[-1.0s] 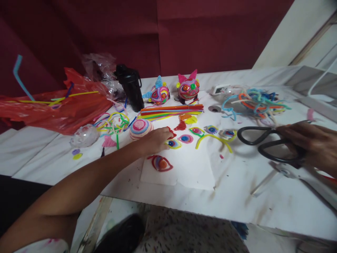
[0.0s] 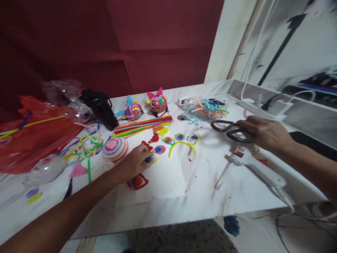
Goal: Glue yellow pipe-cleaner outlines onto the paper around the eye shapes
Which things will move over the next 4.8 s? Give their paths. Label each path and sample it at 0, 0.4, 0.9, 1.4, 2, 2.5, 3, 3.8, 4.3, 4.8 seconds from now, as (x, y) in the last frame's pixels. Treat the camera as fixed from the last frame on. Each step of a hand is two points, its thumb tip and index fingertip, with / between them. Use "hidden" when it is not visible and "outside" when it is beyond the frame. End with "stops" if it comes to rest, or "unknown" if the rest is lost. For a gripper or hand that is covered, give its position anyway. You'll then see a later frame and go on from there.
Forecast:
large black scissors: (238, 130) (226, 132) (218, 130) (216, 132) (218, 136) stops
yellow-outlined eye with blue gem: (150, 160) (162, 170) (171, 173) (170, 175) (171, 175) (170, 176) (168, 175) (170, 175) (167, 171) (164, 164)
left hand: (148, 163)/(155, 157) (160, 173)/(168, 167) (170, 179)/(177, 168) (168, 183)/(171, 174) (164, 185)/(165, 178) (164, 193)/(166, 183) (142, 192)/(141, 176) (138, 192)/(137, 179) (142, 180)/(141, 171) (155, 170)/(154, 164)
right hand: (239, 129)/(237, 125) (236, 126)/(228, 127) (228, 125)/(222, 126) (226, 127)/(221, 130) (229, 129)/(223, 133) (175, 179)/(172, 174) (172, 179)/(169, 173) (172, 178)/(170, 173) (169, 174)/(170, 171) (165, 168)/(168, 162)

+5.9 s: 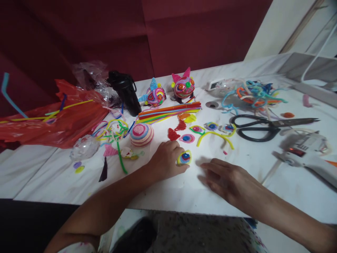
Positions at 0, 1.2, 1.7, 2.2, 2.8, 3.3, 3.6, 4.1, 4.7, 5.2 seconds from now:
yellow-outlined eye with blue gem: (184, 157) (178, 152) (181, 154) (181, 152) (179, 153) (176, 152) (175, 152) (176, 152) stops
short yellow pipe cleaner: (215, 134) (215, 134) (215, 134) (215, 134) (200, 140) (219, 153) (216, 159) (217, 160) (218, 163) (212, 162)
left hand: (187, 166)/(184, 155) (180, 160)/(180, 149) (179, 159)/(185, 159) (178, 158)/(184, 156) (177, 157)/(182, 150) (177, 158)/(180, 151) (179, 161)/(181, 151) (187, 167)/(188, 156) (182, 154)/(186, 149) (177, 150)/(183, 151)
right hand: (204, 176)/(197, 169) (213, 181)/(204, 166) (213, 180)/(205, 167) (240, 173)/(228, 165) (206, 137)/(198, 138) (200, 142)/(200, 141) (194, 144)/(191, 144) (191, 144)/(188, 144) (199, 146)/(192, 149) (196, 146)/(187, 145)

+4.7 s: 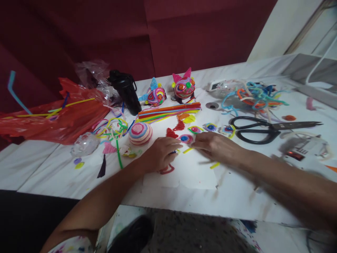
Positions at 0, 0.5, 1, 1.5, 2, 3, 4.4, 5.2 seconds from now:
short yellow pipe cleaner: (215, 164) (208, 163) (207, 163) (203, 148) (198, 147) (198, 147) (192, 156) (189, 156)
left hand: (178, 154)/(183, 149) (173, 150)/(179, 151) (181, 163)/(182, 156) (183, 162)/(183, 158) (183, 161)/(181, 160) (188, 167)/(182, 160) (184, 163)/(183, 157) (183, 165)/(184, 158)
right hand: (195, 147)/(189, 149) (193, 146)/(184, 146) (194, 146)/(184, 146) (213, 149)/(198, 151) (215, 158)/(200, 156) (204, 158)/(202, 159) (201, 151)/(187, 146) (199, 152)/(183, 151)

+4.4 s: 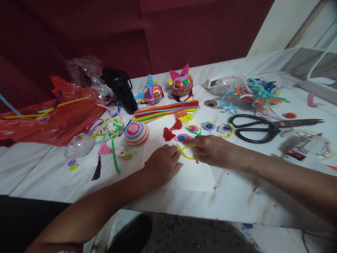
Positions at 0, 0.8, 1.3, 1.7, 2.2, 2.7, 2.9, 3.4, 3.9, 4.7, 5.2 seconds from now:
left hand: (181, 164)/(180, 158) (180, 166)/(181, 159) (179, 167)/(183, 155) (182, 167)/(184, 156) (182, 167)/(183, 156) (182, 167)/(184, 157) (181, 167)/(182, 161) (181, 167)/(181, 163) (181, 166)/(181, 163) (182, 169)/(183, 160) (200, 189)/(191, 162)
right hand: (199, 152)/(184, 146) (196, 153)/(180, 151) (196, 153)/(181, 152) (196, 154)/(181, 153) (195, 154)/(183, 154) (195, 154)/(181, 152) (197, 154)/(184, 146) (197, 154)/(192, 150) (197, 151)/(191, 150) (197, 152)/(192, 152) unknown

